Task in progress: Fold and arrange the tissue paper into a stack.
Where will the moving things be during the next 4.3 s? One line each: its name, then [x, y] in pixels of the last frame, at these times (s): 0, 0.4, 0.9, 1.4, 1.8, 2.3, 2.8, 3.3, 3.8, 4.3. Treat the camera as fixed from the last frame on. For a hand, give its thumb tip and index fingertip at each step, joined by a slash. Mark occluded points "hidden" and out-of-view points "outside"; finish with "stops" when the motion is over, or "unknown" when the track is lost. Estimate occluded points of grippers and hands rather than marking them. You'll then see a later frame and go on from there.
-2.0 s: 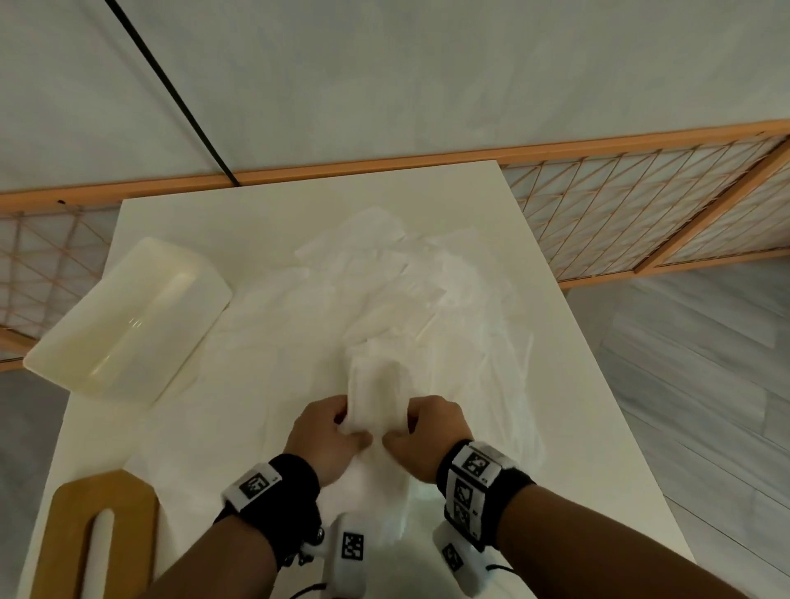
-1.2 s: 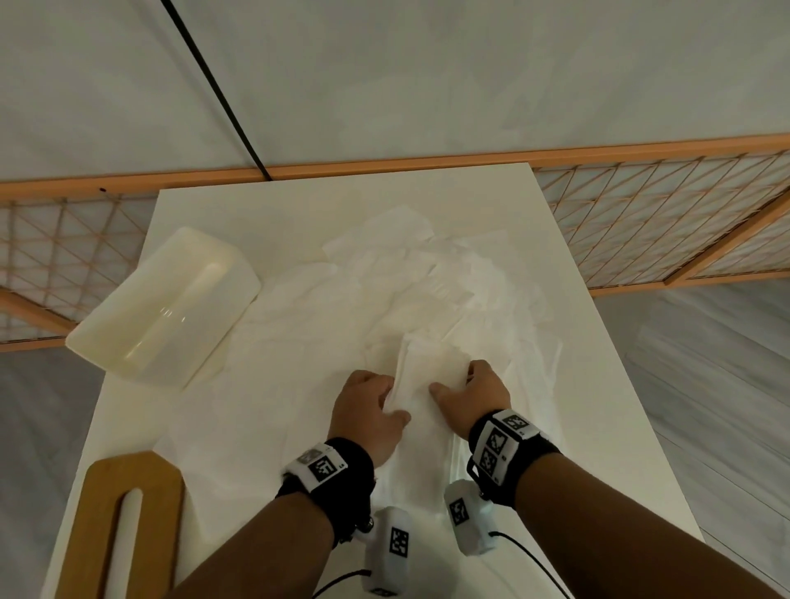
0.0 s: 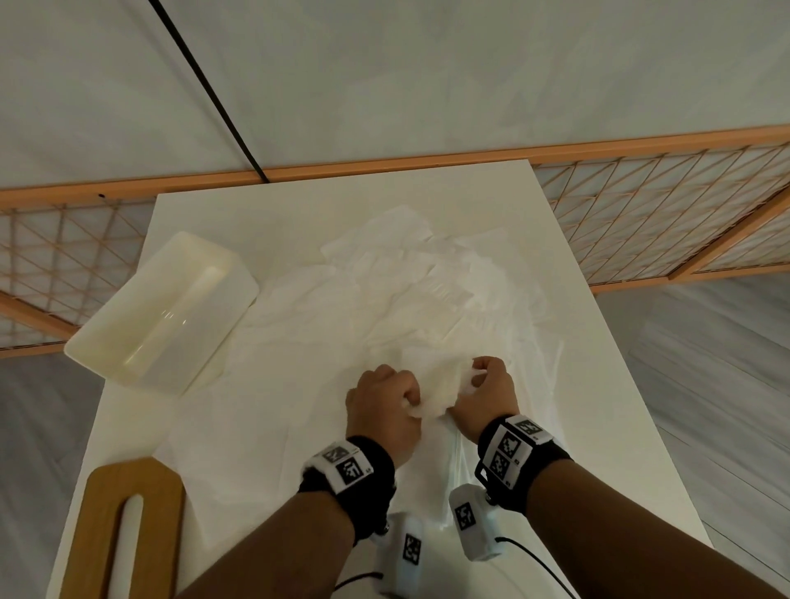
stack of folded white tissues: [433, 426] [430, 428] [422, 432] [424, 427] [426, 425] [415, 417] [408, 420] [404, 421] [396, 431] [416, 424]
left hand: [411, 417]/[413, 408] [414, 407]/[399, 390] [415, 404]/[385, 361] [415, 394]/[390, 377] [417, 391]/[400, 375] [401, 387]/[400, 374] [384, 372]/[376, 375] [391, 392]/[372, 389] [383, 410]/[375, 389] [394, 402]/[388, 408]
right hand: [439, 391]/[470, 363] [440, 386]/[460, 378] [449, 402]/[434, 396] [444, 385]/[460, 387] [432, 381]/[460, 365] [418, 392]/[436, 375] [423, 384]/[439, 399] [410, 391]/[441, 364] [405, 405]/[411, 397] [428, 374]/[451, 358]

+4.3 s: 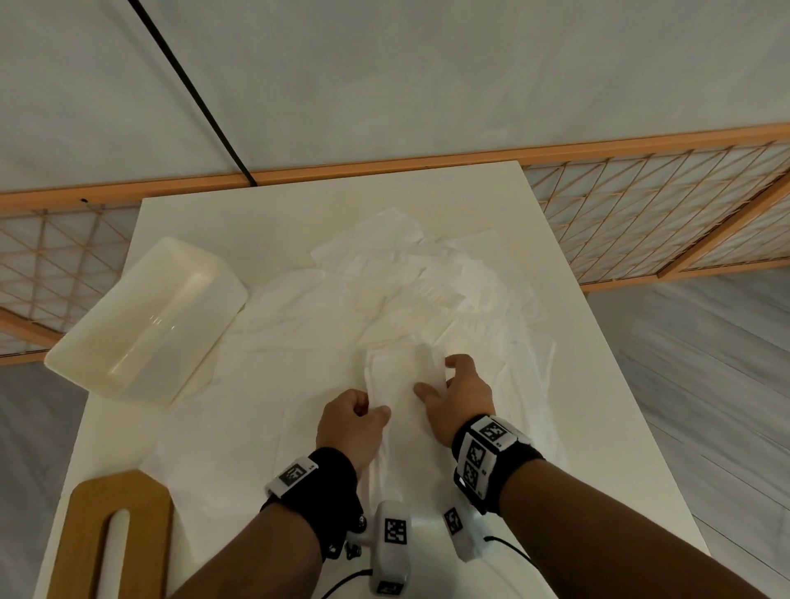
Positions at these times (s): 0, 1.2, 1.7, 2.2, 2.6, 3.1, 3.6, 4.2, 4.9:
left hand: [386, 407]/[380, 414] [390, 422]/[382, 396] [399, 388]/[380, 336] [392, 398]/[388, 381] [387, 396]/[372, 374] [382, 382]/[362, 367] [378, 399]/[366, 390] [378, 398]/[366, 394] [388, 382]/[382, 378]
right hand: [420, 379]/[443, 362] [415, 397]/[410, 392] [420, 380]/[429, 370] [408, 395]/[425, 361] [407, 398]/[415, 392] [404, 376]/[426, 355] [397, 383]/[423, 340] [398, 376]/[402, 340] [420, 379]/[427, 373]

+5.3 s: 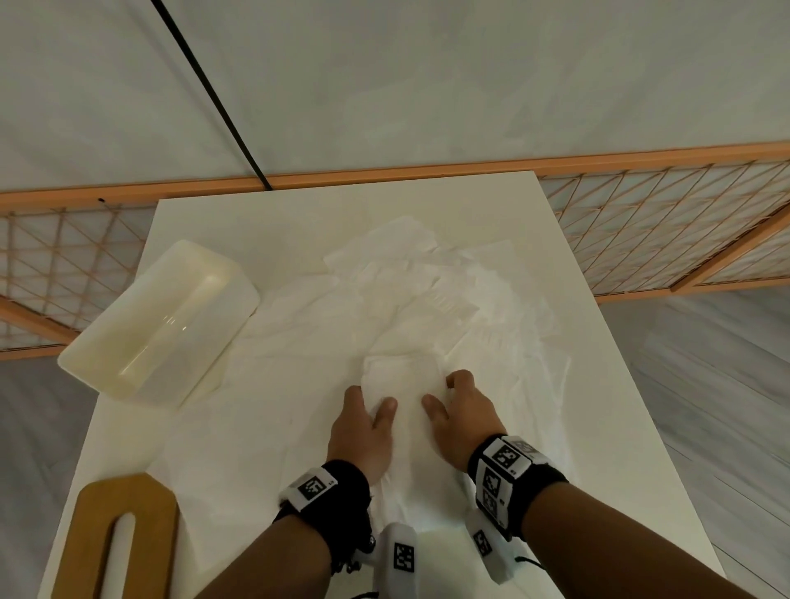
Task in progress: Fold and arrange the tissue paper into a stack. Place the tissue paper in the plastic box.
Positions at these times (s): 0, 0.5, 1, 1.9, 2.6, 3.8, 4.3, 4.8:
stack of folded white tissues: [412, 438] [406, 444] [414, 439] [399, 436] [412, 343] [430, 338] [441, 576] [448, 591]
left hand: [387, 395]/[374, 402] [393, 406]/[377, 407] [389, 406]/[375, 419] [396, 411]/[386, 403] [412, 359]/[394, 340] [423, 358]/[415, 339] [424, 578]/[430, 538] outside/[425, 541]
right hand: [426, 394]/[447, 382] [405, 424]/[425, 403] [425, 399]/[459, 374] [396, 434]/[404, 416] [429, 357]/[437, 319] [437, 341]/[437, 315] [502, 314]/[496, 342] [449, 361]/[478, 331]

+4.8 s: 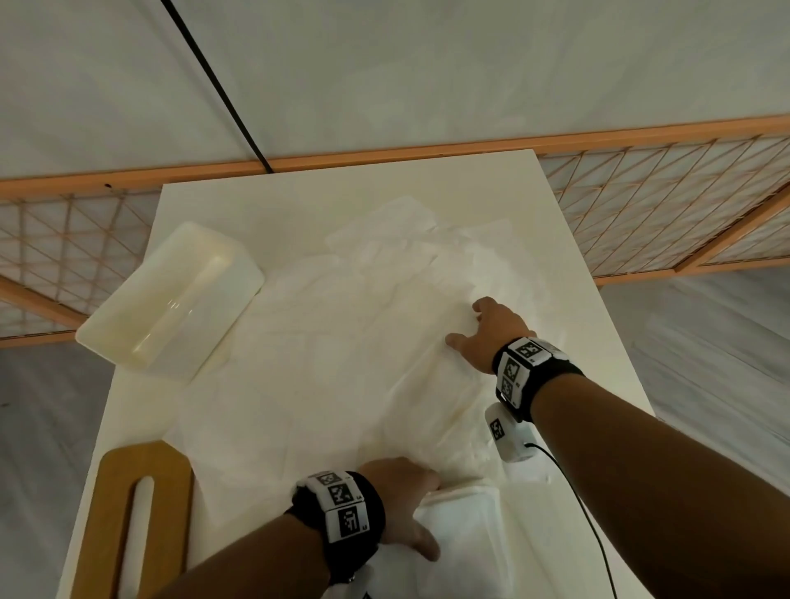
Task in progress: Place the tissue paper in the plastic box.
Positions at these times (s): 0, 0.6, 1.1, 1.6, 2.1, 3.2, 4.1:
stack of folded white tissues: [444, 543] [406, 433] [464, 327] [574, 363] [553, 327] stops
white tissue sheet: hidden hidden hidden [452, 348] [420, 345] [419, 332] [392, 356]
left hand: [437, 553]/[423, 501] [427, 432]/[423, 397] [462, 363]/[439, 329] [454, 375]/[439, 359] [414, 376]/[398, 354] [368, 324]/[359, 306] [346, 362]/[333, 337]
right hand: [446, 335]/[475, 307] [473, 287]/[488, 303] [463, 326]/[477, 319] [554, 364]/[589, 343] [450, 321]/[461, 297] [470, 280]/[484, 260] [439, 351]/[458, 334]

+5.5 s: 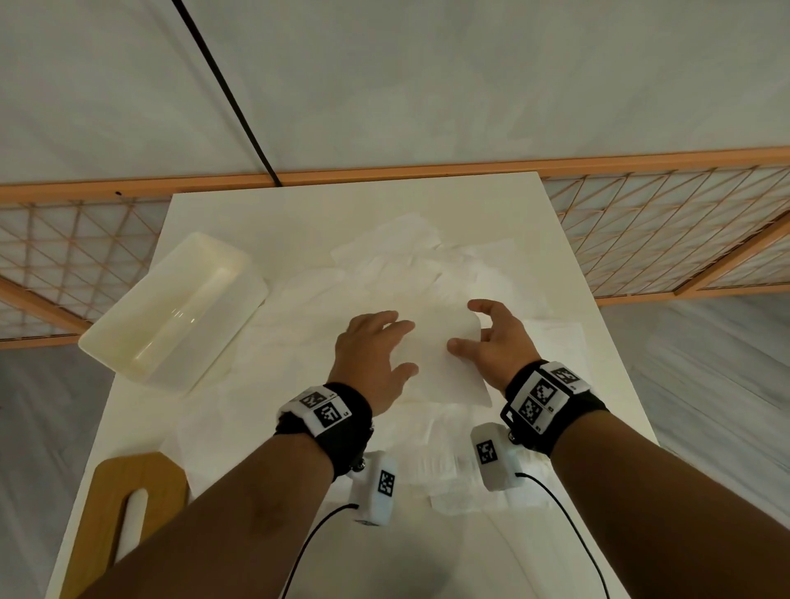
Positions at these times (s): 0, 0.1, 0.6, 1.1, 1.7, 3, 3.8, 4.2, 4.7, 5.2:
white tissue sheet: [434, 358] [437, 359] [437, 363] [410, 367] [399, 436] [423, 538] [423, 538] [423, 538] hidden hidden
white tissue sheet: hidden hidden hidden hidden hidden [413, 365] [420, 360] [422, 382] [427, 515] [414, 514]
left hand: [417, 361]/[411, 317] [423, 356]/[418, 317] [422, 350]/[418, 352] [385, 355]/[388, 352] [367, 404]/[359, 384] [383, 367]/[376, 357] [439, 351]/[402, 309] [414, 385]/[420, 375] [427, 512]/[418, 490] [413, 364]/[381, 339]
right hand: [448, 342]/[468, 306] [450, 345]/[463, 302] [446, 334]/[469, 288] [427, 354]/[439, 338] [421, 463]/[419, 443] [474, 315]/[473, 349] [449, 357]/[457, 323] [475, 338]/[483, 326] [470, 349]/[482, 325] [457, 327]/[468, 323]

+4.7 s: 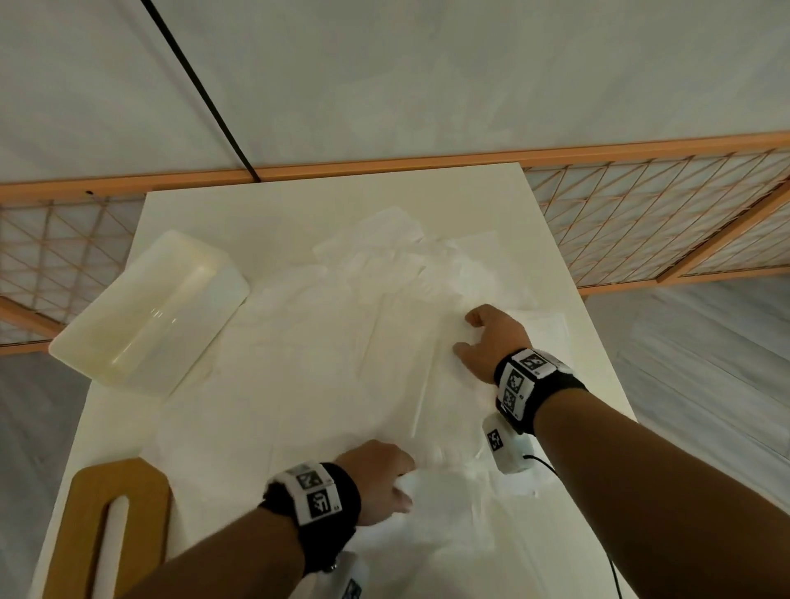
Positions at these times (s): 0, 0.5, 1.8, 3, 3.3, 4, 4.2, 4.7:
white tissue sheet: [397, 358] [397, 358] [387, 364] [400, 494] [394, 489] [415, 513] [424, 519] [371, 546]
white tissue sheet: [454, 377] [450, 373] [448, 351] [457, 390] [453, 391] [454, 399] [452, 401] [396, 410]
left hand: [414, 506]/[405, 484] [397, 359]/[364, 334] [359, 335]/[349, 339] [410, 451]/[395, 462] [390, 480]/[393, 449] [414, 512]/[407, 473] [421, 524]/[415, 463] [365, 433]/[354, 416]
right hand: [454, 342]/[466, 318] [441, 321]/[451, 316] [449, 301]/[457, 311] [468, 329]/[471, 338] [459, 342]/[466, 346] [451, 350]/[458, 353] [443, 359]/[452, 361] [390, 387]/[411, 379]

